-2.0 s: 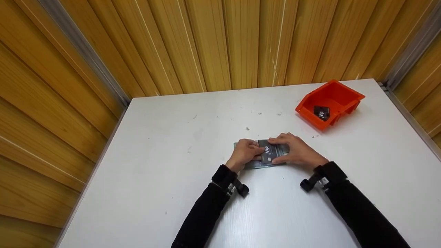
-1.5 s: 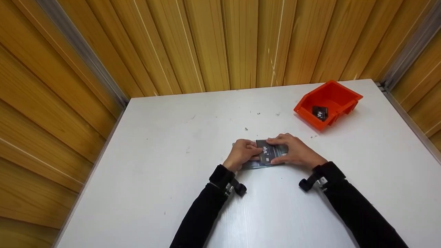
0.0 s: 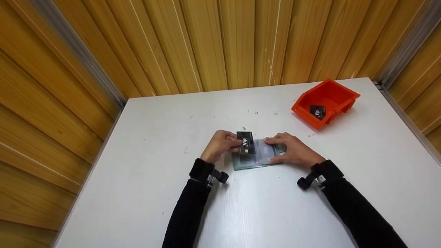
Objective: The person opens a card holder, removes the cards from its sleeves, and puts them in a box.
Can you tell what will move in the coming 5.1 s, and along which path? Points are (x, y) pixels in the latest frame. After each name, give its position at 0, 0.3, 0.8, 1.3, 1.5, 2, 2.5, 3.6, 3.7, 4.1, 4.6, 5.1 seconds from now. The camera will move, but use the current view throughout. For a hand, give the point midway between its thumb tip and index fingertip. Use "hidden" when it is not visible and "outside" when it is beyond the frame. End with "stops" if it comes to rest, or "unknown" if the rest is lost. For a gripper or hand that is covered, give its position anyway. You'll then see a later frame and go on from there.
black VIP card: (245, 143) (242, 131) (242, 127) (243, 128) (243, 128) (247, 130) (259, 136) (262, 135) (263, 135) (267, 132) (268, 131) (291, 103)
left hand: (243, 144) (240, 134) (239, 129) (240, 129) (240, 129) (244, 131) (259, 137) (261, 136) (261, 136) (255, 155) stops
right hand: (270, 154) (270, 155) (269, 155) (270, 155) (273, 146) (289, 110) (265, 120) (268, 126) (269, 125) (275, 123) (277, 121) (301, 94)

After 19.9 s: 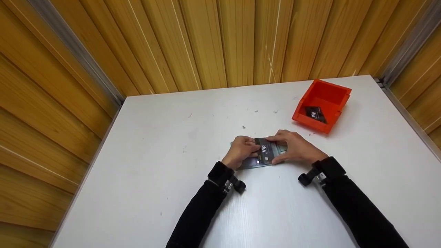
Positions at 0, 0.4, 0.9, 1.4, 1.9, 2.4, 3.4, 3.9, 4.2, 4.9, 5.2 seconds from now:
black VIP card: (264, 150) (260, 151) (254, 152) (250, 149) (249, 137) (248, 133) (265, 139) (269, 143) (270, 141) (281, 133) (288, 128)
left hand: (262, 148) (257, 148) (251, 149) (248, 147) (246, 135) (244, 132) (262, 137) (268, 141) (268, 141) (252, 155) (252, 156)
right hand: (271, 154) (271, 154) (271, 154) (271, 154) (271, 154) (271, 154) (276, 127) (275, 133) (277, 132) (289, 124) (295, 118)

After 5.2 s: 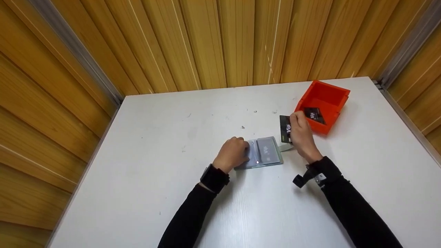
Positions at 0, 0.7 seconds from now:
black VIP card: (287, 129) (320, 91)
right hand: (295, 118) (335, 81)

